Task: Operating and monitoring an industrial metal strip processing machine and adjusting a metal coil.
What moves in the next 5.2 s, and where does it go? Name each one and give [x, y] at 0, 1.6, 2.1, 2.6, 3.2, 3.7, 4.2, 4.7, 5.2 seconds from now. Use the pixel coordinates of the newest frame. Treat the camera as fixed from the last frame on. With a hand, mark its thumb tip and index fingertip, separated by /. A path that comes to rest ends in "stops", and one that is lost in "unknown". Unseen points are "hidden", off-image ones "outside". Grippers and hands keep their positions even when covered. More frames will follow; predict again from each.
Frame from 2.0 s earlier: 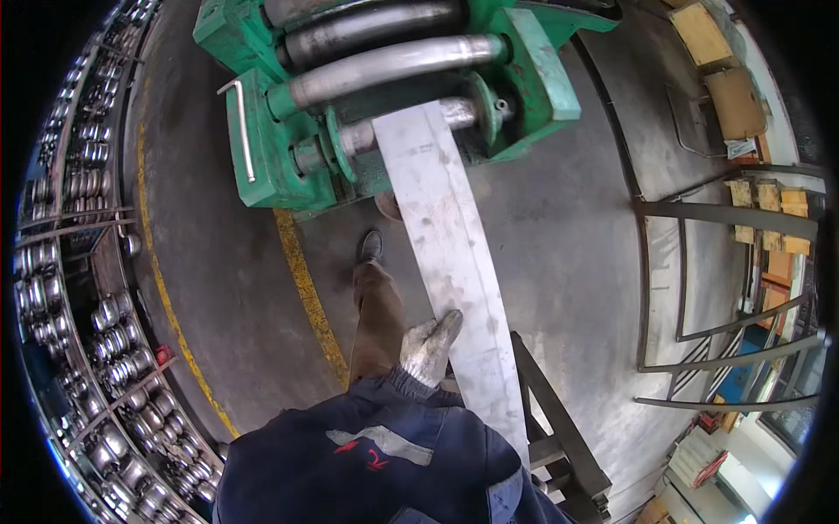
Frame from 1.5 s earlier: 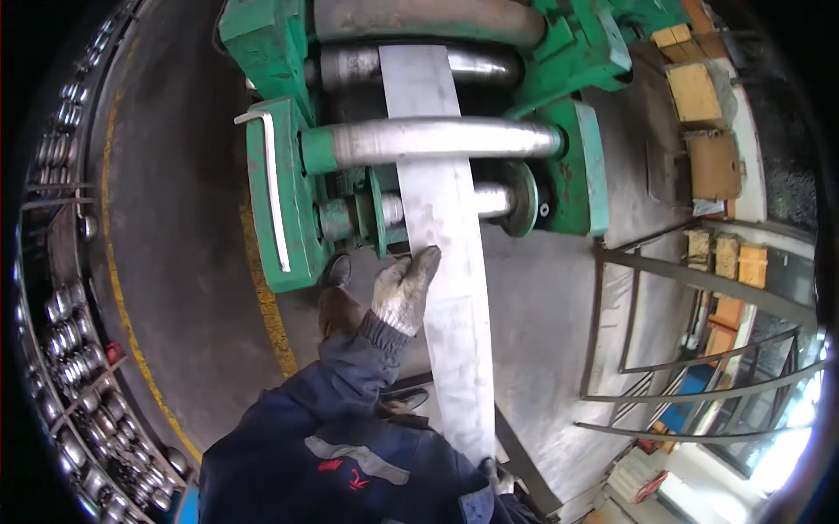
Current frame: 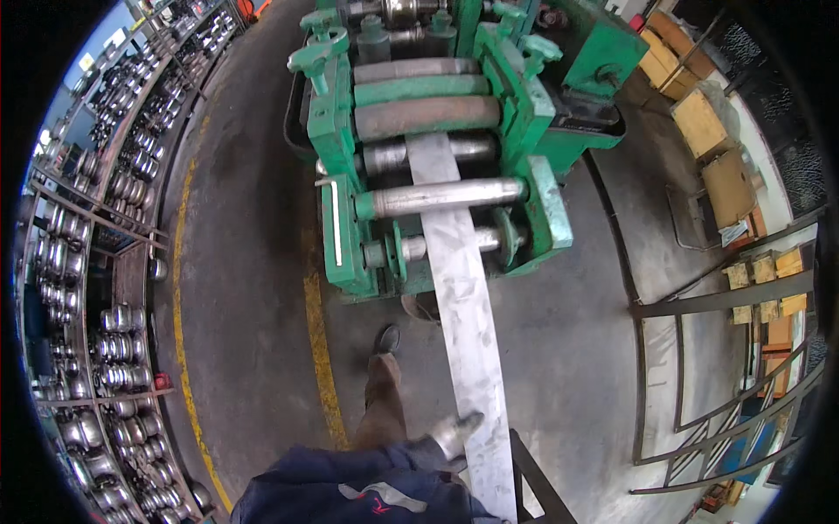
long silver metal strip: [464, 308] [462, 261] [460, 270] [457, 264] [460, 281] [461, 294] [383, 270] [305, 242] [305, 242]
left hand: [475, 400]/[479, 401] [466, 331]/[459, 346] [469, 331]/[469, 336] [439, 366]/[429, 375] [297, 341]/[292, 348] [290, 366]/[285, 359] [256, 356]/[258, 357] [220, 361]/[221, 359] [190, 355]/[196, 365]
right hand: [499, 471]/[505, 473] [498, 405]/[500, 413] [498, 452]/[502, 452] [499, 447]/[513, 444] [490, 397]/[506, 399] [485, 366]/[503, 368] [462, 355]/[516, 337] [381, 372]/[412, 364] [280, 308]/[301, 298]

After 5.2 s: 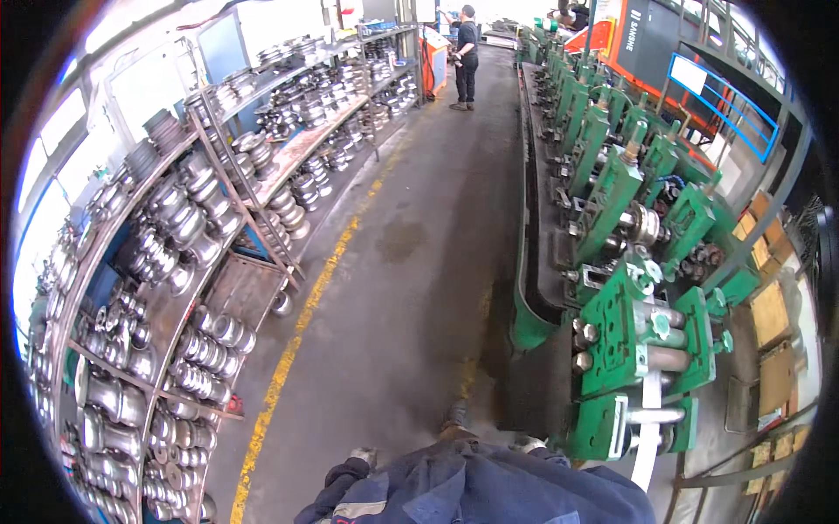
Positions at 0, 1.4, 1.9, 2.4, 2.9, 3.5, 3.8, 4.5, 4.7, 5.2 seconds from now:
left hand: [379, 447]/[374, 454] [429, 290]/[418, 291] [420, 310]/[414, 306] [455, 330]/[448, 324] [473, 374]/[471, 366] [510, 470]/[517, 460] [495, 497]/[504, 487] outside outside outside
right hand: [509, 448]/[519, 442] [505, 393]/[506, 402] [467, 422]/[465, 431] [438, 456]/[431, 459] [420, 478]/[412, 482] [376, 501]/[362, 495] [351, 501]/[341, 490] outside outside outside

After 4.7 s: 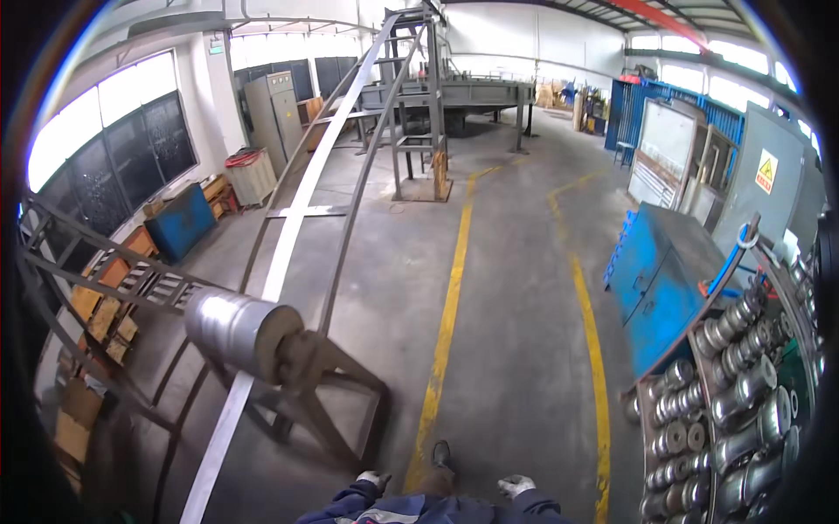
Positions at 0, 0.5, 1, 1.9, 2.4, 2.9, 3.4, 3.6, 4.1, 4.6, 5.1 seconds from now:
left hand: [392, 476]/[384, 482] [437, 359]/[427, 364] [450, 287]/[443, 297] [492, 219]/[487, 226] [503, 195]/[499, 200] [508, 179]/[504, 184] [500, 169]/[497, 173] [501, 160]/[499, 164] [500, 154]/[499, 157] [508, 149]/[507, 152] [514, 138]/[512, 141]
right hand: [502, 482]/[503, 482] [554, 394]/[556, 404] [552, 330]/[553, 338] [564, 225]/[563, 230] [562, 216]/[561, 220] [547, 180]/[547, 182] [551, 171]/[550, 173] [551, 173]/[550, 174] [544, 161]/[544, 163] [538, 149]/[538, 151] [549, 147]/[549, 149]

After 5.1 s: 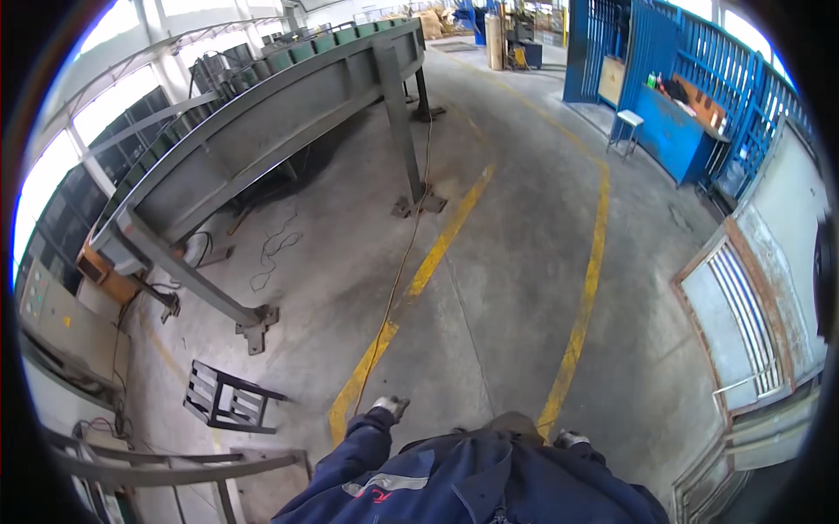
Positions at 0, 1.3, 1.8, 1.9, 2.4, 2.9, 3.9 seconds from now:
left hand: [410, 402]/[403, 410] [459, 174]/[453, 182] [474, 133]/[468, 138] [474, 128]/[470, 133] [475, 101]/[473, 106] [470, 86]/[468, 88] [458, 58]/[456, 61]
right hand: [563, 432]/[560, 439] [551, 184]/[551, 188] [548, 146]/[550, 149] [545, 134]/[547, 137] [531, 103]/[530, 105] [523, 89]/[525, 91] [495, 62]/[497, 64]

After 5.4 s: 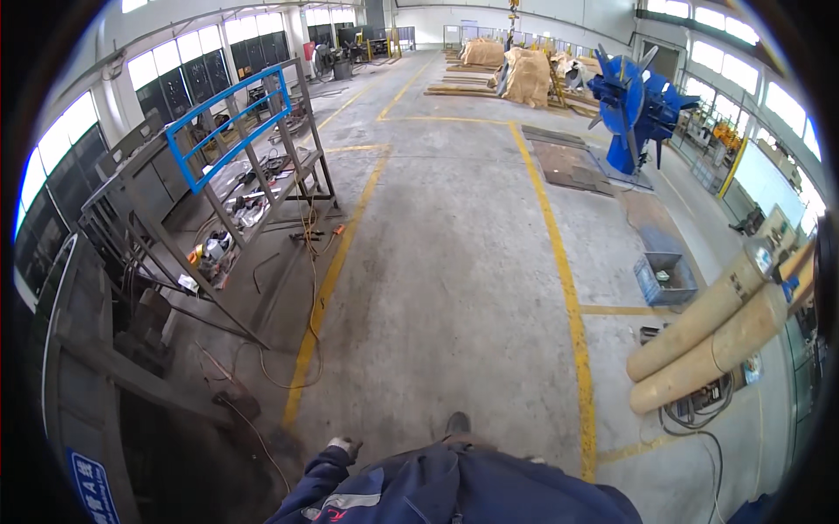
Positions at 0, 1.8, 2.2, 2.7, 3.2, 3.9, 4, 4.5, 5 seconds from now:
left hand: [362, 445]/[356, 448] [366, 173]/[362, 180] [370, 122]/[366, 127] [361, 116]/[359, 120] [352, 108]/[351, 111] [341, 99]/[341, 101] [341, 97]/[340, 99] [335, 91]/[334, 93] [329, 88]/[328, 89]
right hand: [516, 459]/[522, 461] [420, 142]/[422, 145] [424, 127]/[426, 130] [407, 107]/[409, 110] [391, 99]/[393, 101] [376, 92]/[376, 93] [370, 88]/[371, 90] [365, 85]/[366, 86] [359, 88]/[361, 89]

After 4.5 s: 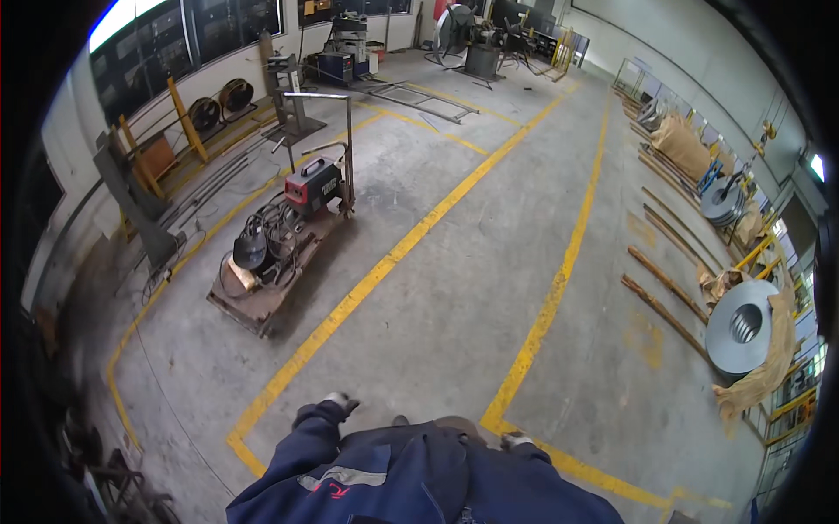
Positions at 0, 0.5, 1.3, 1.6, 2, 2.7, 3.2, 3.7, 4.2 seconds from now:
left hand: [357, 402]/[349, 409] [360, 279]/[355, 286] [397, 153]/[391, 158] [410, 127]/[405, 132] [408, 109]/[405, 114] [430, 78]/[427, 80] [433, 70]/[432, 72] [438, 66]/[436, 67] [440, 57]/[438, 59]
right hand: [504, 433]/[503, 439] [487, 318]/[491, 320] [478, 176]/[478, 181] [472, 178]/[473, 182] [470, 112]/[471, 115] [474, 110]/[475, 113] [478, 77]/[478, 79] [479, 72]/[479, 73] [475, 71]/[475, 73]

